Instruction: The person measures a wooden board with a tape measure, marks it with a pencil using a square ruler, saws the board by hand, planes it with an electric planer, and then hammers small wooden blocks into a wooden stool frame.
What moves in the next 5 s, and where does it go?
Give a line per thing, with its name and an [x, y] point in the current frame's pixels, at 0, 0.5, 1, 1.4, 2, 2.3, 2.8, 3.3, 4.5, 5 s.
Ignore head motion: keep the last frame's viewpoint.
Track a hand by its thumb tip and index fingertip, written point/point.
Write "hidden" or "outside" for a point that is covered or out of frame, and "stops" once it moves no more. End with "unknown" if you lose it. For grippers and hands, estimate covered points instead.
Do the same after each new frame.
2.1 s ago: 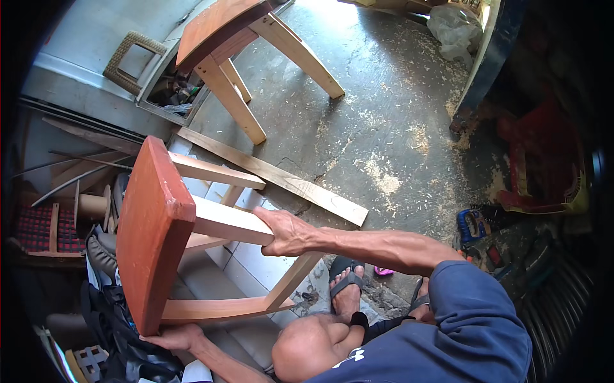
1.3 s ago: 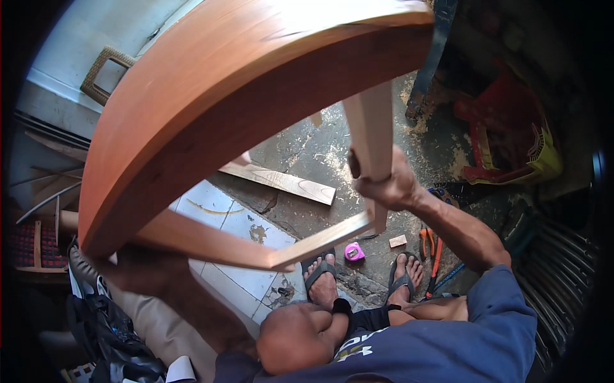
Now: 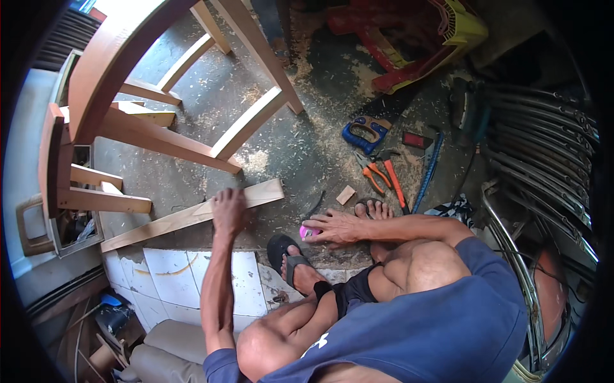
pink tape measure: [310, 232] [302, 223] [249, 203] [249, 209] [199, 184] [198, 176] [198, 176] [197, 176] [198, 176] [229, 198]
left hand: [251, 210]/[239, 190] [293, 214]/[284, 200] [265, 201]/[247, 194] [262, 209]/[240, 201] [204, 178]/[200, 182] [203, 166]/[196, 179] [206, 167]/[199, 179] [206, 167]/[199, 179] [206, 168]/[198, 179] [238, 194]/[229, 201]
right hand: [323, 247]/[303, 239] [303, 229]/[300, 214] [258, 196]/[261, 197] [255, 197]/[259, 195] [273, 94]/[272, 95] [277, 93]/[274, 93] [278, 92]/[276, 93] [278, 93]/[277, 94] [279, 94]/[277, 95] [337, 161]/[338, 167]

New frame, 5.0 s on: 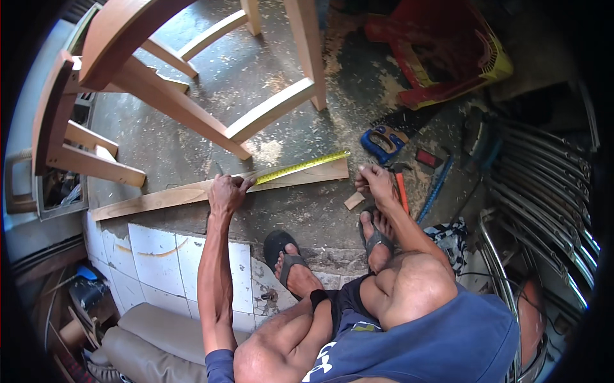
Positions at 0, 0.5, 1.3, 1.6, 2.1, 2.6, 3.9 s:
long wooden board: [206, 191] [241, 183] [294, 170] [275, 171] [273, 169] [269, 172] [287, 170]
pink tape measure: [242, 183] [237, 183] [316, 164] [312, 166] [321, 162] [317, 163] [311, 201]
black marking pen: hidden hidden hidden hidden [454, 189] [358, 143] [434, 169]
left hand: [252, 181]/[240, 186] [249, 182]/[236, 184] [324, 163]/[307, 165] [321, 165]/[303, 166] [327, 161]/[307, 163] [325, 162]/[305, 162] [319, 197]/[307, 194]
right hand: [358, 167]/[357, 173] [336, 176]/[336, 155] [432, 207]/[433, 209] [427, 200]/[425, 205] [437, 191]/[439, 197] [336, 149]/[344, 151] [426, 163]/[425, 165]

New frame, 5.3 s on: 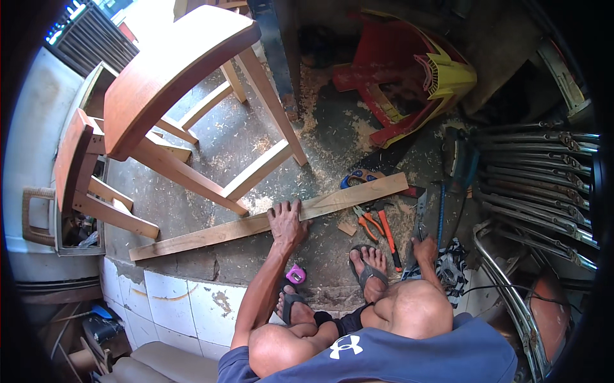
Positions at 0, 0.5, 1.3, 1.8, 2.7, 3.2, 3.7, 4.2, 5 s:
long wooden board: [267, 221] [276, 217] [288, 213] [290, 214] [283, 217] [281, 218] [280, 218] [274, 219] [236, 206]
black marking pen: [420, 235] [435, 229] [352, 225] [350, 228] [358, 203] [352, 227] [353, 231] [375, 213] [433, 243]
metal try square with red handle: [421, 209] [425, 217] [338, 209] [337, 214] [336, 215] [336, 214] [337, 214] [359, 195] [431, 213]
left hand: [310, 223]/[298, 201] [299, 219]/[290, 199] [320, 221]/[315, 180] [323, 221]/[326, 184] [321, 219]/[332, 192] [322, 220]/[332, 192] [322, 219]/[332, 191] [304, 223]/[297, 193] [208, 225]/[215, 188]
right hand: [414, 241]/[423, 242] [421, 232]/[423, 229] [342, 228]/[343, 228] [339, 231]/[340, 229] [348, 201]/[350, 193] [347, 223]/[344, 217] [349, 227]/[348, 222] [368, 209]/[368, 211] [424, 248]/[438, 240]

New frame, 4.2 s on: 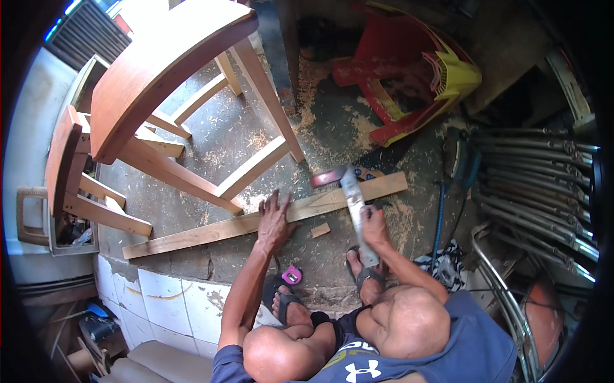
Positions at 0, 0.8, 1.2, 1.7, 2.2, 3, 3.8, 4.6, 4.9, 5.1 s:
long wooden board: [264, 219] [222, 214] [215, 18] [190, 36] [202, 49] [177, 87] [167, 117] [168, 111] [166, 107] [162, 107]
black marking pen: [368, 213] [427, 242] hidden hidden hidden hidden hidden hidden hidden hidden
metal try square with red handle: [352, 194] [426, 213] [426, 213] [426, 213] [426, 213] [426, 213] [426, 213] [426, 213] hidden hidden
hand saw with blue handle: [378, 168] [378, 168] [378, 168] [374, 171] [426, 183] hidden hidden hidden hidden hidden
left hand: [295, 223]/[287, 193] [194, 233]/[200, 196] [136, 97]/[140, 44] [200, 38]/[201, 10] [232, 8]/[227, 23] [275, 36]/[265, 56] [259, 69]/[258, 86] [268, 71]/[265, 92] [282, 64]/[264, 94] [284, 70]/[264, 95]
right hand: [361, 209]/[361, 210] [418, 247]/[432, 239] [392, 219]/[396, 211] [341, 196]/[346, 180] [408, 231]/[417, 214] unknown

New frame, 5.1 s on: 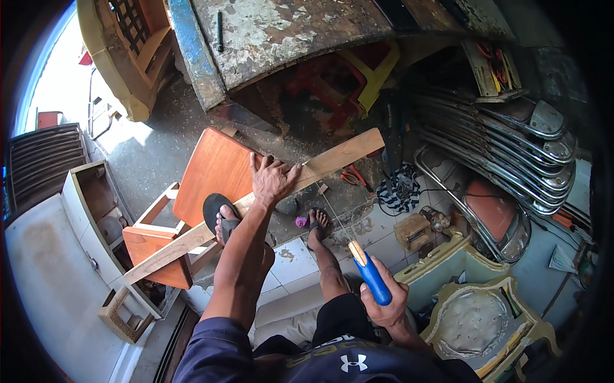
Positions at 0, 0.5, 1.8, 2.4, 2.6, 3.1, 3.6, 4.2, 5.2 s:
long wooden board: [251, 202] [254, 202] [259, 199] [258, 198] [257, 200] [264, 198] [258, 199] stops
hand saw with blue handle: [349, 241] [347, 242] [343, 241] [323, 209] [343, 242] [320, 183] [318, 195] [343, 251] [315, 197]
right hand: [367, 288]/[375, 259] [372, 300]/[375, 267] [355, 288]/[360, 259] [345, 269]/[352, 241] [357, 287]/[363, 258] [345, 260]/[351, 232] [337, 250]/[343, 221] [358, 290]/[361, 260] [338, 257]/[346, 229]

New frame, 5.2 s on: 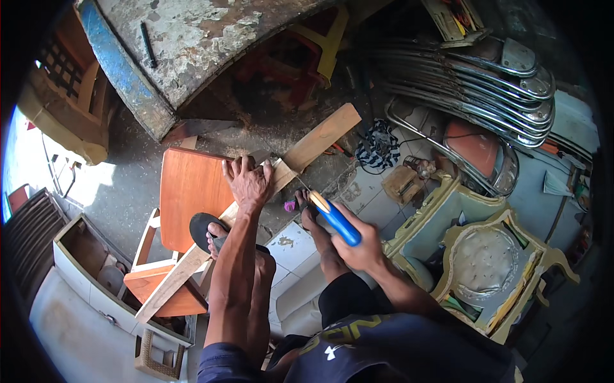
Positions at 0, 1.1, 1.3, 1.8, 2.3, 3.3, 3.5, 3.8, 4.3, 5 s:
long wooden board: [245, 203] [244, 203] [240, 210] [242, 203] [244, 203] [238, 209] [240, 207] [242, 207] [239, 207] [226, 216]
hand saw with blue handle: [310, 192] [308, 175] [359, 248] [365, 256] [332, 211] [317, 202] [348, 233] [364, 248] [432, 224] [410, 236]
left hand: [267, 162]/[255, 164] [274, 160]/[263, 164] [270, 167]/[260, 170] [270, 165]/[260, 168] [271, 164]/[261, 166] [266, 168]/[258, 169] [268, 168]/[259, 168] [265, 165]/[257, 167] [213, 197]/[204, 187] [157, 279]/[159, 260]
right hand: [348, 244]/[348, 213] [334, 220]/[330, 191] [377, 278]/[369, 251] [382, 285]/[378, 257] [355, 246]/[353, 217] [356, 253]/[350, 223] [373, 268]/[367, 239] [392, 291]/[390, 264] [440, 262]/[444, 239] [427, 260]/[426, 240]

